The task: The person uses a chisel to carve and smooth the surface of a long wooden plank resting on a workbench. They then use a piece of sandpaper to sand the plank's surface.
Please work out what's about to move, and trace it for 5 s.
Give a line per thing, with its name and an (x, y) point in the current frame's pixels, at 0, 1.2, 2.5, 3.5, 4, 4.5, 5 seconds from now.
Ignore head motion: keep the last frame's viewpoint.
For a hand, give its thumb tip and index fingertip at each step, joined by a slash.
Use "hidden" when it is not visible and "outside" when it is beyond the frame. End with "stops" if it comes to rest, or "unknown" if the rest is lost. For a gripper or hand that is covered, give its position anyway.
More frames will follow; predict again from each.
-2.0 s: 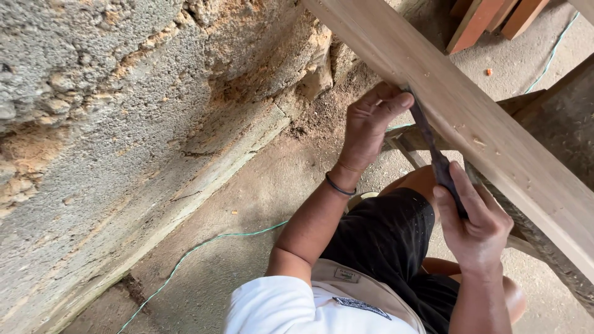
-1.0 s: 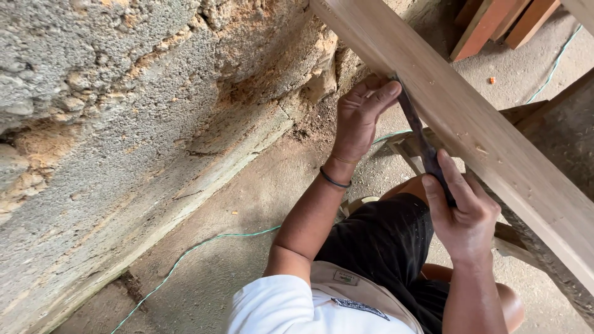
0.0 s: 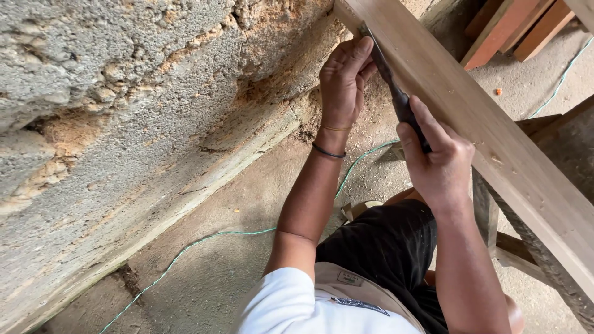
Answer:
dark-handled wood chisel: (394, 88) (394, 83) (393, 79) (390, 71) (379, 57) (394, 84) (385, 80)
left hand: (366, 47)/(366, 42) (366, 42)/(368, 50) (363, 37)/(368, 43) (360, 30)/(362, 41) (349, 19)/(353, 15) (366, 47)/(370, 50) (358, 41)/(364, 43)
right hand: (403, 128)/(415, 102) (406, 121)/(415, 95) (405, 115)/(414, 89) (404, 108)/(412, 84) (395, 94)/(402, 68) (409, 124)/(418, 98) (397, 119)/(407, 92)

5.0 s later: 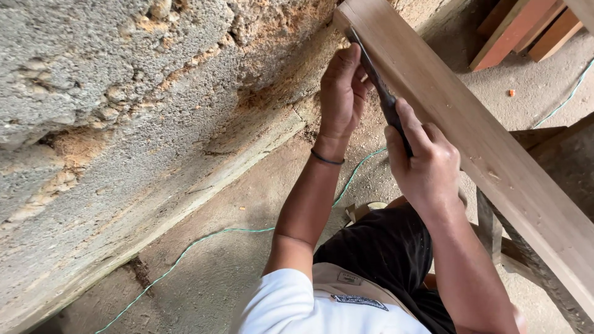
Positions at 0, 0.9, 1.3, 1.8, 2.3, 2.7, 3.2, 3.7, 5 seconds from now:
dark-handled wood chisel: (381, 91) (386, 92) (390, 93) (379, 79) (401, 112) (406, 117) (405, 117) (400, 112) (384, 86)
left hand: (355, 52)/(361, 54) (359, 53)/(364, 55) (362, 51)/(368, 56) (350, 37)/(354, 44) (372, 71)/(375, 73) (380, 78)/(384, 75) (380, 76)/(385, 77) (375, 73)/(380, 75) (356, 46)/(363, 50)
right hand: (392, 130)/(402, 104) (396, 132)/(407, 105) (405, 131)/(413, 107) (391, 112)/(398, 89) (414, 151)/(423, 123) (414, 160)/(428, 133) (414, 160)/(429, 135) (411, 154)/(423, 128) (395, 125)/(405, 98)

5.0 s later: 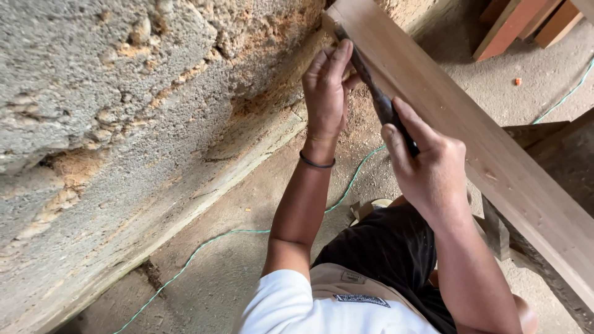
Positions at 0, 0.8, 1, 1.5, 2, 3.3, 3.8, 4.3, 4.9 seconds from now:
dark-handled wood chisel: (375, 91) (364, 62) (362, 57) (500, 172) outside (484, 221) (454, 209) (592, 308) outside
left hand: (345, 51)/(353, 55) (331, 28)/(335, 22) (327, 23)/(333, 20) (382, 63)/(351, 30) (480, 204)/(470, 161) (467, 169)/(461, 169) (418, 158)/(424, 163) (522, 305)/(540, 262) (547, 326)/(578, 295)
right hand: (387, 130)/(396, 102) (381, 98)/(383, 71) (386, 91)/(379, 68) (498, 225)/(533, 200) (589, 309)/outside (487, 263)/(506, 237) (465, 246)/(476, 223) outside/(587, 321) outside

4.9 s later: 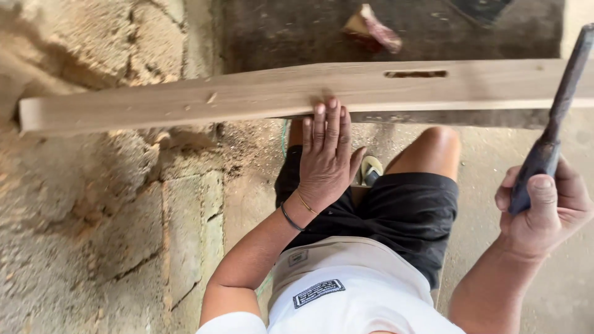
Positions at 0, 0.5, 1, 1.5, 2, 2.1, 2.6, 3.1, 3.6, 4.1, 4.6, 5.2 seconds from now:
dark-handled wood chisel: (553, 125) outside outside outside outside outside (584, 185) outside outside outside outside outside
left hand: (368, 147)/(345, 111) (480, 144)/(505, 108) (567, 105)/(583, 54) outside outside outside (554, 119)/(580, 70) outside outside outside outside outside
right hand: (540, 177)/(540, 156) outside outside outside outside outside (580, 227)/outside outside outside outside outside outside

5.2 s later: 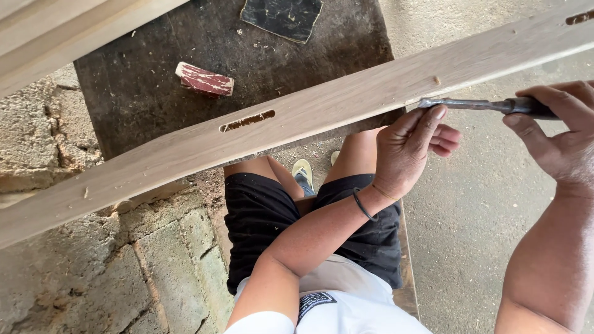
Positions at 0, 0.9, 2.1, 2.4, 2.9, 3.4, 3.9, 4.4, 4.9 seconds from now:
dark-handled wood chisel: (494, 106) (480, 101) (392, 119) (373, 126) (414, 117) (397, 118) (375, 123) (378, 122) (329, 135)
left hand: (441, 112)/(449, 122) (424, 112)/(433, 124) (342, 132)/(353, 142) (324, 138)/(334, 147) (362, 127)/(375, 133) (347, 130)/(360, 137) (329, 134)/(342, 140) (329, 134)/(342, 132) (284, 147)/(299, 156)
right hand: (507, 113)/(521, 94) (495, 109)/(513, 87) (407, 123)/(425, 102) (386, 131)/(408, 110) (435, 122)/(450, 102) (418, 123)/(432, 102) (396, 125)/(412, 106) (405, 126)/(415, 106) (346, 138)/(361, 117)

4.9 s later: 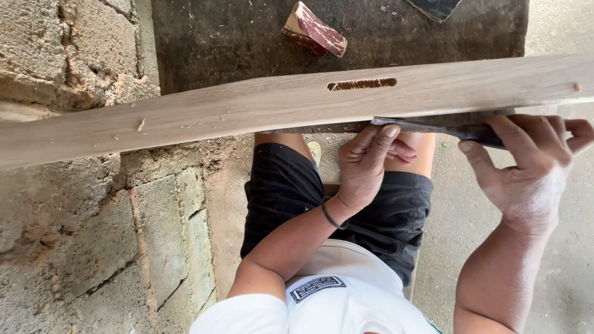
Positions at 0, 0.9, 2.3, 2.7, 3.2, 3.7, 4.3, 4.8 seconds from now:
dark-handled wood chisel: (445, 130) (447, 131) (550, 144) outside outside outside outside outside
left hand: (392, 130)/(402, 144) (394, 128)/(402, 146) (498, 142)/(507, 143) (590, 124)/(582, 137) (578, 117)/(573, 130) (576, 108)/(580, 99) (544, 99)/(546, 96) (543, 100)/(536, 93)
right hand: (459, 137)/(483, 119) (461, 137)/(486, 120) (551, 153)/(587, 138) outside outside outside outside outside

